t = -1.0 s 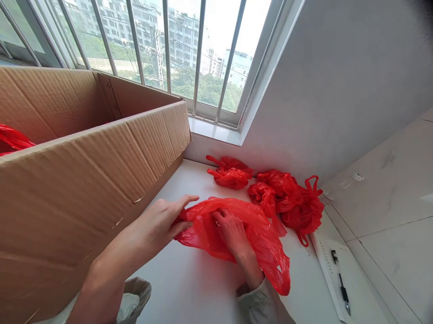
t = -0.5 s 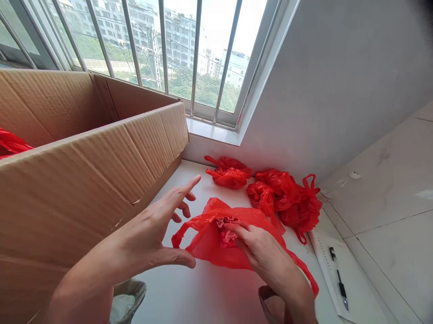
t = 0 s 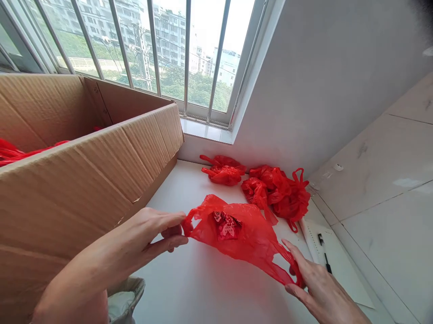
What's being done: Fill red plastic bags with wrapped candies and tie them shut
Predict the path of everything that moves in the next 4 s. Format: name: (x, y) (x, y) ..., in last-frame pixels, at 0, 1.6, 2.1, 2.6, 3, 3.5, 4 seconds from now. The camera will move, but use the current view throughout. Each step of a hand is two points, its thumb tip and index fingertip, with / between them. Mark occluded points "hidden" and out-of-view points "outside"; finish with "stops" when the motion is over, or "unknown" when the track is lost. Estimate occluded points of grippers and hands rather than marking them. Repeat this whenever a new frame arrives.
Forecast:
red plastic bag with pink candies: (233, 232) (238, 233) (218, 253) (238, 255) (222, 242) (220, 236) (224, 242)
left hand: (187, 237)/(185, 242) (174, 213)/(150, 233) (220, 200)/(233, 201) (246, 221)/(251, 232) (234, 196)/(232, 211) (235, 242)/(217, 230) (214, 205)/(216, 221)
right hand: (290, 277)/(278, 239) (335, 196)/(328, 192) (293, 202)/(287, 198) (238, 229)/(232, 219) (249, 205)/(248, 202) (230, 249)/(234, 221) (235, 200)/(220, 189)

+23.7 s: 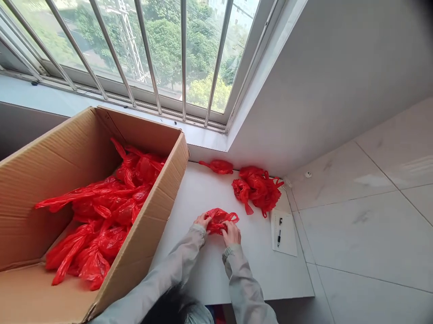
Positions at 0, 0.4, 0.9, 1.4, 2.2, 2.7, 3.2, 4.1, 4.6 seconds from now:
red plastic bag with red candies: (217, 221) (221, 219) (218, 216) (220, 221) (234, 238) (227, 234) (229, 227) (223, 231) (232, 234)
left hand: (214, 226)/(213, 221) (213, 212)/(213, 211) (213, 220)/(214, 215) unknown
right hand: (223, 229)/(219, 226) (235, 215)/(234, 215) (223, 220)/(227, 224) (241, 225)/(241, 219) (265, 266)/(261, 250) (233, 233)/(224, 231) (244, 232)/(242, 217) (233, 241)/(228, 235) (242, 238)/(237, 239)

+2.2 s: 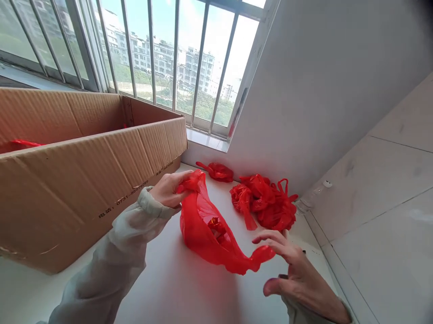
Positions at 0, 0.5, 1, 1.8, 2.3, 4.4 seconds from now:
red plastic bag with red candies: (211, 232) (201, 224) (212, 227) (203, 239) (214, 243) (215, 243)
left hand: (192, 188)/(195, 184) (214, 239)/(216, 256) (189, 214)/(174, 225) (172, 219)/(194, 202) (181, 224)/(195, 218) (218, 231)/(217, 228)
right hand: (260, 292)/(257, 261) (214, 234)/(201, 229) (237, 246)/(234, 220) (216, 262)/(210, 252) (232, 255)/(223, 258) (224, 230)/(220, 228)

